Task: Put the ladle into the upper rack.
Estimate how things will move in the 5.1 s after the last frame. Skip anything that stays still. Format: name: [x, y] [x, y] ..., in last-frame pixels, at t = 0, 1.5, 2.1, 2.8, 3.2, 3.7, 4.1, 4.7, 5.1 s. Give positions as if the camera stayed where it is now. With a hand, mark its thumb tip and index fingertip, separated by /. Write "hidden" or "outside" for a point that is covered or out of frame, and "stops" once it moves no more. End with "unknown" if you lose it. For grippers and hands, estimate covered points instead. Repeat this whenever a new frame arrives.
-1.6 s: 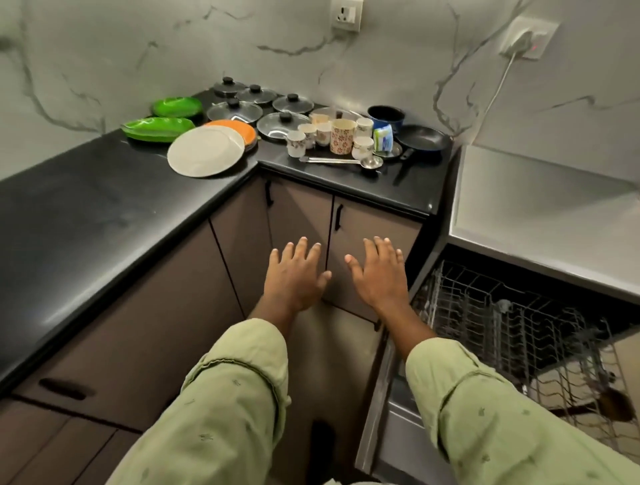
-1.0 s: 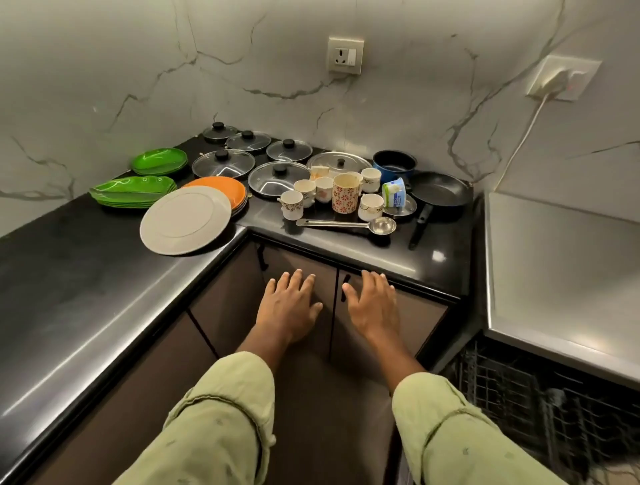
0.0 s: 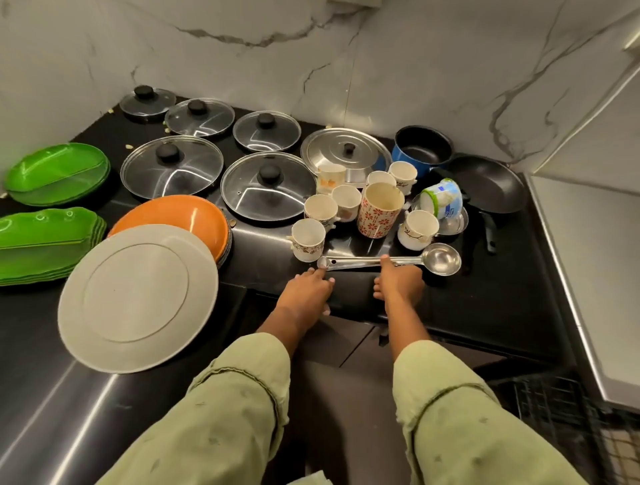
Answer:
steel ladle: [398, 261] [451, 355] outside outside outside outside outside outside outside
left hand: [324, 307]/[332, 274] [383, 359]/[380, 320] outside outside outside outside outside outside outside
right hand: [383, 253]/[381, 272] [437, 369]/[440, 366] outside outside outside outside outside outside outside

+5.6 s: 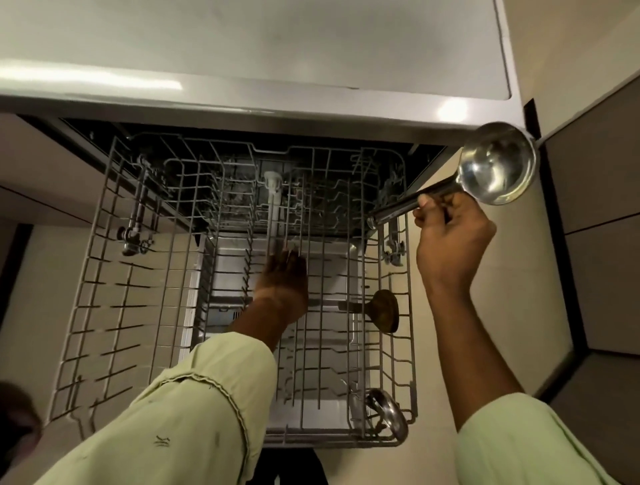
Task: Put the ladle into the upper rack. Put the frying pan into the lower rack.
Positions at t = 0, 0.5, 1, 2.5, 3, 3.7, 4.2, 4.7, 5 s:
steel ladle: [453, 184] [393, 215] [376, 217] [363, 232] stops
left hand: [302, 287]/[303, 248] [306, 298]/[303, 251] [307, 298]/[303, 249] [109, 357]/[90, 275] unknown
right hand: [426, 194]/[426, 203] [381, 222]/[381, 223] [369, 230]/[373, 226] [114, 337]/[149, 260] unknown

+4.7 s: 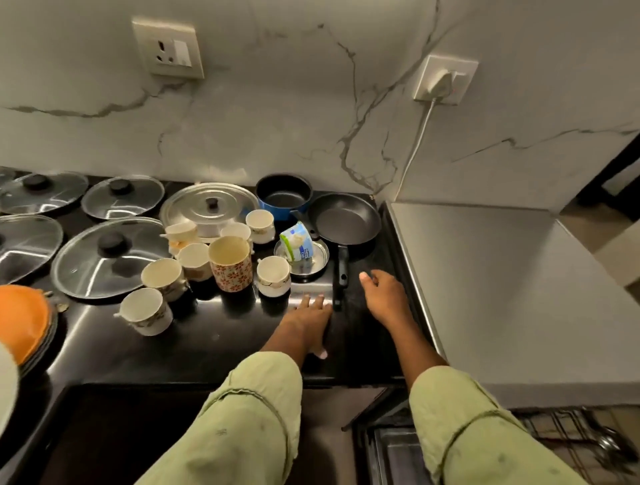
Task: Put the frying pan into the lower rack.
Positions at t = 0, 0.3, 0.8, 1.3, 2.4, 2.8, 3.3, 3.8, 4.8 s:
blue frying pan: [344, 220] [344, 220] [344, 222] [377, 216] [443, 350] [434, 484] outside outside [543, 435]
left hand: [320, 356]/[328, 300] [318, 350]/[331, 298] [317, 350]/[331, 299] [319, 351]/[332, 298] [405, 474]/[393, 414] outside outside outside outside
right hand: [363, 275]/[368, 278] [352, 251]/[353, 271] [339, 253]/[337, 262] [386, 257]/[387, 271] [491, 444]/[495, 425] outside outside outside [583, 477]/[585, 469]

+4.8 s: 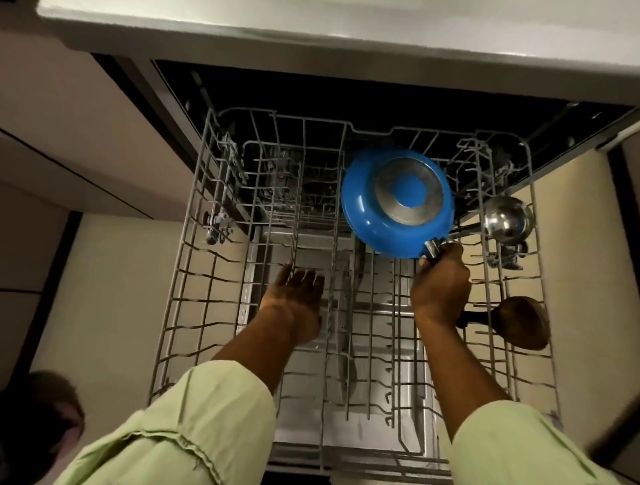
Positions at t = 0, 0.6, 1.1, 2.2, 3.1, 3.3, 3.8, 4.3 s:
blue frying pan: [398, 203] [371, 204] [391, 202] [410, 211] stops
left hand: [321, 310]/[325, 271] [318, 324]/[318, 280] [328, 328]/[333, 291] [321, 330]/[321, 283] [310, 340]/[323, 298] [308, 355]/[314, 306] [143, 406]/[132, 303] unknown
right hand: [433, 258]/[446, 251] [424, 247]/[431, 234] [440, 253]/[447, 239] [446, 266]/[458, 261] [387, 317]/[424, 287] [351, 330]/[391, 301] [168, 379]/[241, 288] unknown

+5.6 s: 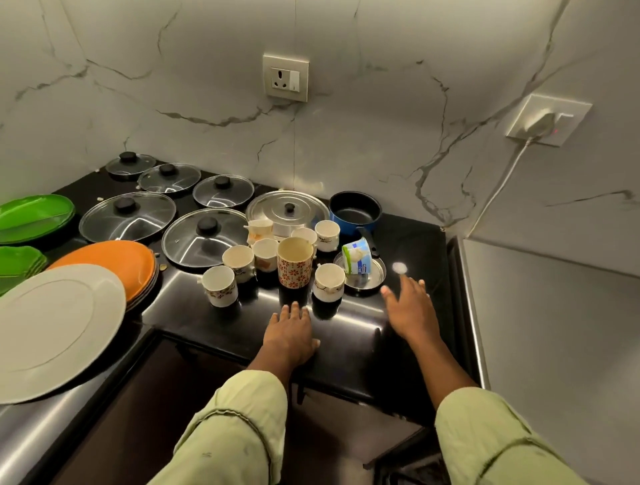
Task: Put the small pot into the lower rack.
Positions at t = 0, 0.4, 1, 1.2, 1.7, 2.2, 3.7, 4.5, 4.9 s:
small blue pot: [355, 213] [355, 213] [356, 212] [365, 199] [385, 198] [436, 274] outside outside outside
left hand: [318, 339]/[305, 302] [317, 340]/[300, 292] [316, 342]/[302, 294] [316, 342]/[301, 293] [319, 339]/[302, 290] [353, 378]/[345, 328] outside outside outside
right hand: [384, 286]/[403, 272] [384, 237]/[380, 249] [360, 224]/[372, 234] [368, 228]/[367, 234] [395, 252]/[408, 244] [416, 357]/[430, 339] outside outside outside

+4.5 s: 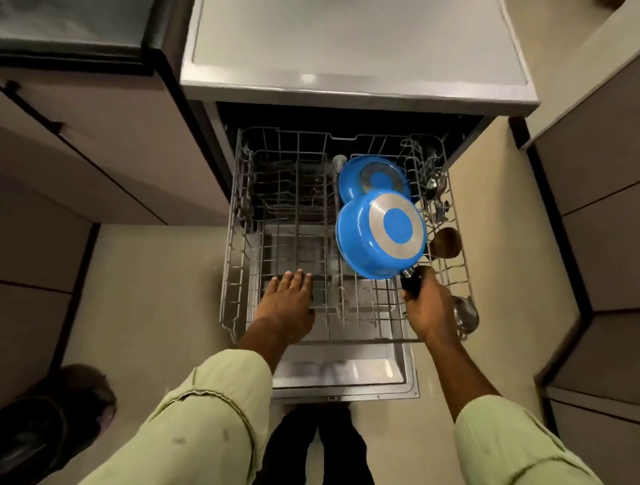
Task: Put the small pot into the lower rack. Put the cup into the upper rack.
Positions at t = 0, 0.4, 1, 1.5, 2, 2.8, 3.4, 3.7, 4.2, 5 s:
small blue pot: [381, 234] [378, 240] [380, 257] [378, 257] [381, 257] [381, 254] [381, 254] [381, 254] [381, 254] hidden
left hand: [314, 304]/[310, 265] [322, 302]/[322, 273] [321, 308]/[318, 279] [324, 316]/[318, 282] [323, 317]/[317, 283] [315, 312]/[311, 280] [275, 314]/[251, 265] [155, 288]/[118, 230] outside outside
right hand: [407, 293]/[414, 277] [398, 288]/[407, 276] [402, 304]/[410, 290] [400, 304]/[408, 286] [393, 303]/[415, 279] [357, 311]/[386, 287] [289, 292]/[318, 239] [167, 260]/[196, 185] outside outside

